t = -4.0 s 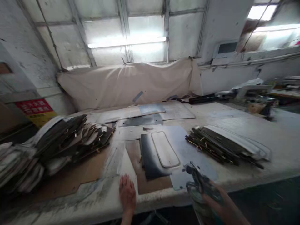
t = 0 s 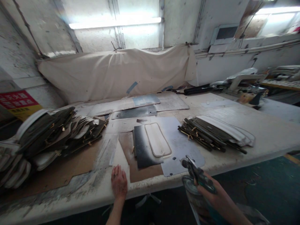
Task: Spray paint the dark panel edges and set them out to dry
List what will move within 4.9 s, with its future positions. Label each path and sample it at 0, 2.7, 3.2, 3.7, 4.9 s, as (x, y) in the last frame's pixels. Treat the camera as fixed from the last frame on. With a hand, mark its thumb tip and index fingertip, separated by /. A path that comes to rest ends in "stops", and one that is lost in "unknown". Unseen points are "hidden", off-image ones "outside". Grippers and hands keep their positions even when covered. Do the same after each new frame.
metal spray gun with green hose: (196, 180) (154, 119) (147, 120) (147, 123) (166, 144)
right hand: (196, 186)/(194, 181) (151, 114)/(150, 115) (143, 114)/(143, 116) (143, 118)/(143, 119) (167, 143)/(166, 142)

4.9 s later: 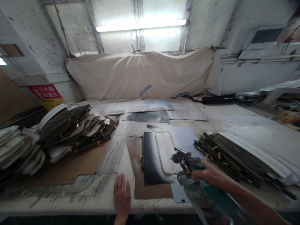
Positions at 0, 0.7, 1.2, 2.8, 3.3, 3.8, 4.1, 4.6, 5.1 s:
metal spray gun with green hose: (191, 175) (203, 178) (204, 158) (112, 165) (111, 166) (117, 164) stops
left hand: (127, 183)/(124, 175) (130, 186)/(127, 178) (130, 187)/(126, 179) outside unknown
right hand: (196, 177)/(194, 175) (217, 186)/(214, 186) (210, 152)/(210, 155) (29, 202)/(46, 191) (73, 192)/(88, 163) (153, 191)/(153, 178) (199, 195)/(193, 186) (208, 194)/(199, 186) (136, 187)/(142, 160)

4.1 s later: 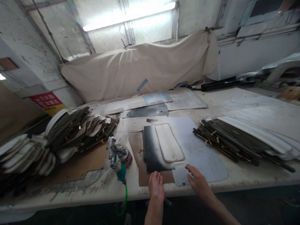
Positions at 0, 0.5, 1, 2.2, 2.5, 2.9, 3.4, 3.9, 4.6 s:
metal spray gun with green hose: (119, 157) (119, 157) (119, 157) (146, 166) (191, 188) (196, 194) (194, 193) (189, 192) (200, 184)
left hand: (155, 173)/(155, 172) (167, 164)/(168, 164) (114, 193)/(112, 190) (106, 178)/(108, 174) (140, 174)/(142, 168) (141, 176)/(145, 169) (125, 177)/(129, 174) (124, 177)/(129, 175) (126, 175)/(130, 172)
right hand: (190, 175)/(185, 168) (200, 173)/(191, 168) (129, 173)/(133, 149) (123, 162)/(123, 159) (170, 193)/(168, 181) (182, 194)/(180, 190) (172, 195)/(175, 188) (167, 191)/(169, 184) (176, 177)/(177, 176)

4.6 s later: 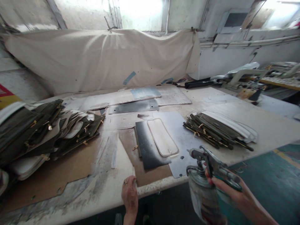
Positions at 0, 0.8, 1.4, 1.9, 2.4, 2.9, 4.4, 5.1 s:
metal spray gun with green hose: (208, 176) (197, 161) (198, 168) (191, 170) (187, 172) (187, 173) (189, 178) (188, 172)
right hand: (210, 178)/(206, 176) (199, 157)/(198, 162) (199, 166)/(197, 168) (191, 173)/(188, 173) (186, 176)/(185, 178) (188, 178)/(186, 180) (194, 188)/(193, 189) (191, 178)/(190, 179)

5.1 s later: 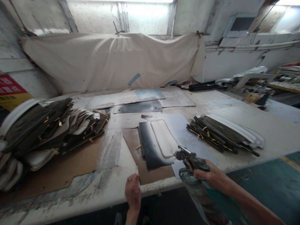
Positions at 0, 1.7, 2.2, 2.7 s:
metal spray gun with green hose: (191, 170) (96, 148) (104, 150) (104, 150)
right hand: (195, 171)/(194, 172) (75, 164)/(87, 135) (193, 163)/(188, 157) (215, 167)/(204, 160)

